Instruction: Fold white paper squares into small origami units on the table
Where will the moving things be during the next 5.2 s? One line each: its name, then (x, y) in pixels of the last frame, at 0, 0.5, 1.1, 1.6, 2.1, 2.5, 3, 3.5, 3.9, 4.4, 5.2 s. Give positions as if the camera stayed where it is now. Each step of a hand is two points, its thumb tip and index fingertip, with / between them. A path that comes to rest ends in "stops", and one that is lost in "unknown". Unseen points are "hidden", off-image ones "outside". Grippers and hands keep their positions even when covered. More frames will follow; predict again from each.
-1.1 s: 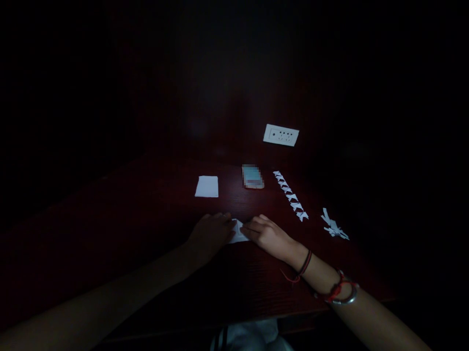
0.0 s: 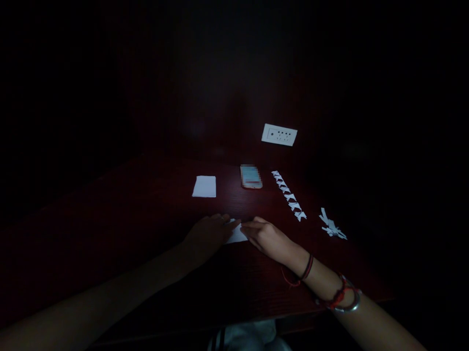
left hand: (228, 231)/(239, 222) (226, 232)/(239, 221) (226, 230)/(238, 222) (226, 232)/(238, 223) (228, 233)/(238, 224) (227, 233)/(235, 221) (225, 229)/(228, 210) (225, 230)/(232, 231) (223, 235)/(233, 231) (221, 245)/(229, 241) (223, 235)/(226, 235)
right hand: (247, 237)/(243, 237) (248, 237)/(240, 236) (248, 237)/(240, 236) (250, 234)/(251, 236) (247, 233)/(238, 226) (251, 235)/(247, 236) (247, 234)/(236, 230) (245, 236)/(236, 230) (246, 235)/(235, 229) (246, 239)/(232, 227) (246, 234)/(244, 235)

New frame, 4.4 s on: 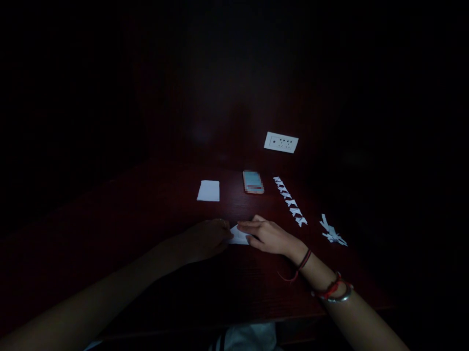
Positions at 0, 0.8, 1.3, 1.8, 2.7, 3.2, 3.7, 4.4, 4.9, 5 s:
white paper folded into a triangle: (238, 236) (238, 230) (241, 244) (242, 248) (243, 248) (242, 249) (243, 242) (242, 237) (239, 218) (237, 217)
left hand: (226, 245)/(234, 241) (228, 236)/(232, 236) (229, 233)/(229, 236) (231, 239)/(232, 240) (229, 243)/(232, 248) (229, 245)/(230, 242) (226, 233)/(232, 233) (237, 233)/(242, 233) (236, 215)/(238, 218) (235, 214)/(237, 217)
right hand: (250, 240)/(237, 228) (250, 235)/(248, 236) (251, 239)/(249, 238) (253, 241)/(249, 243) (258, 247)/(255, 249) (252, 243)/(248, 239) (255, 242)/(252, 237) (257, 234)/(252, 236) (247, 221)/(246, 220) (246, 218)/(244, 219)

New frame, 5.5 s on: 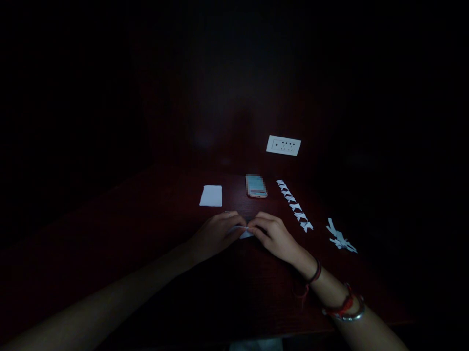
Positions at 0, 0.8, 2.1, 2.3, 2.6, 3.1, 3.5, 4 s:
white paper folded into a triangle: (245, 232) (244, 229) (244, 230) (232, 220) (241, 229) (244, 224) stops
left hand: (244, 229)/(245, 231) (242, 224)/(243, 227) (241, 228)/(242, 231) (230, 219)/(231, 223) (237, 225)/(239, 228) (237, 224)/(239, 226) (240, 227)/(242, 228) (240, 231)/(243, 231)
right hand: (252, 229)/(248, 233) (253, 228)/(247, 230) (258, 233)/(255, 235) (269, 225)/(268, 229) (260, 228)/(257, 225) (261, 227)/(258, 229) (257, 230)/(252, 230) (255, 235)/(249, 234)

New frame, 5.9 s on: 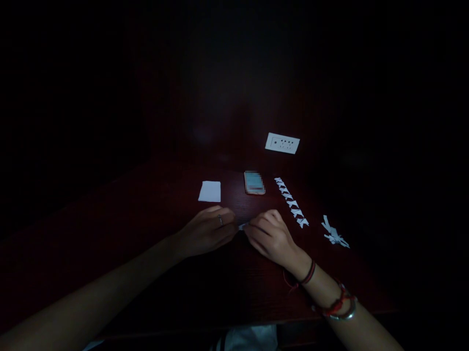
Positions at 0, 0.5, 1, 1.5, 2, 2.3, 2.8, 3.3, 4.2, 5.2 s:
white paper folded into a triangle: (243, 226) (245, 222) (242, 227) (242, 227) (242, 224) (242, 225) (235, 216) (246, 236) (253, 245) (253, 243)
left hand: (234, 231)/(236, 231) (232, 226)/(235, 223) (235, 227)/(236, 228) (239, 227)/(242, 224) (230, 221)/(231, 223) (229, 222)/(230, 224) (217, 213)/(217, 218) (234, 221)/(229, 225) (243, 248)/(252, 238) (243, 248)/(252, 237)
right hand: (251, 235)/(245, 230) (257, 225)/(254, 226) (251, 231)/(249, 233) (252, 229)/(250, 230) (254, 227)/(250, 222) (257, 226)/(255, 228) (267, 219)/(266, 223) (249, 232)/(245, 233) (254, 224)/(252, 226) (252, 223)/(252, 225)

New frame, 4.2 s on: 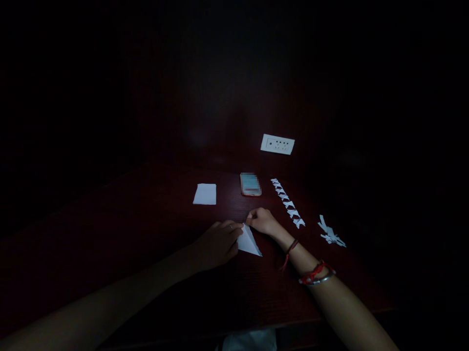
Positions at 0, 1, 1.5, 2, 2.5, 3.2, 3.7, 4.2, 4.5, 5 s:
right hand: (248, 221)/(247, 224) (247, 221)/(247, 223) (248, 221)/(248, 224) (247, 221)/(249, 223) (246, 220)/(248, 223) (248, 219)/(249, 223) (247, 221)/(249, 228) (249, 221)/(252, 230) (247, 225)/(249, 229) (249, 229)/(252, 233)

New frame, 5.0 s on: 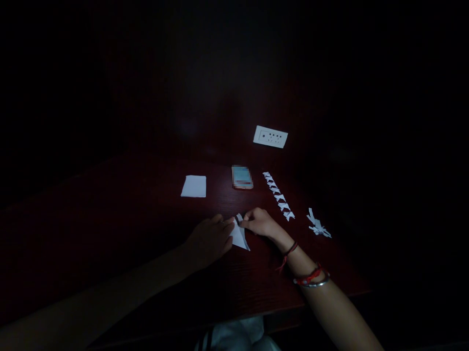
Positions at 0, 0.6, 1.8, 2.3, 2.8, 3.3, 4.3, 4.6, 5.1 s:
white paper folded into a triangle: (239, 236) (238, 234) (234, 230) (233, 230) (232, 230) (234, 230) (220, 215) (220, 227) (238, 225)
narrow white paper strip: (241, 222) (243, 223) (243, 220) (246, 219) (249, 221) (276, 207) (312, 219) stops
left hand: (231, 237)/(237, 225) (230, 235)/(236, 224) (228, 233)/(232, 220) (228, 234)/(230, 222) (227, 234)/(230, 221) (229, 226)/(233, 212) (222, 203)/(226, 205) (224, 209)/(224, 211) (231, 238)/(238, 230)
right hand: (242, 224)/(244, 228) (246, 227)/(248, 232) (246, 230)/(249, 235) (248, 233)/(251, 237) (253, 237)/(254, 239) (276, 220)/(279, 220) (247, 214)/(245, 205) (231, 212)/(231, 209) (242, 215)/(240, 205)

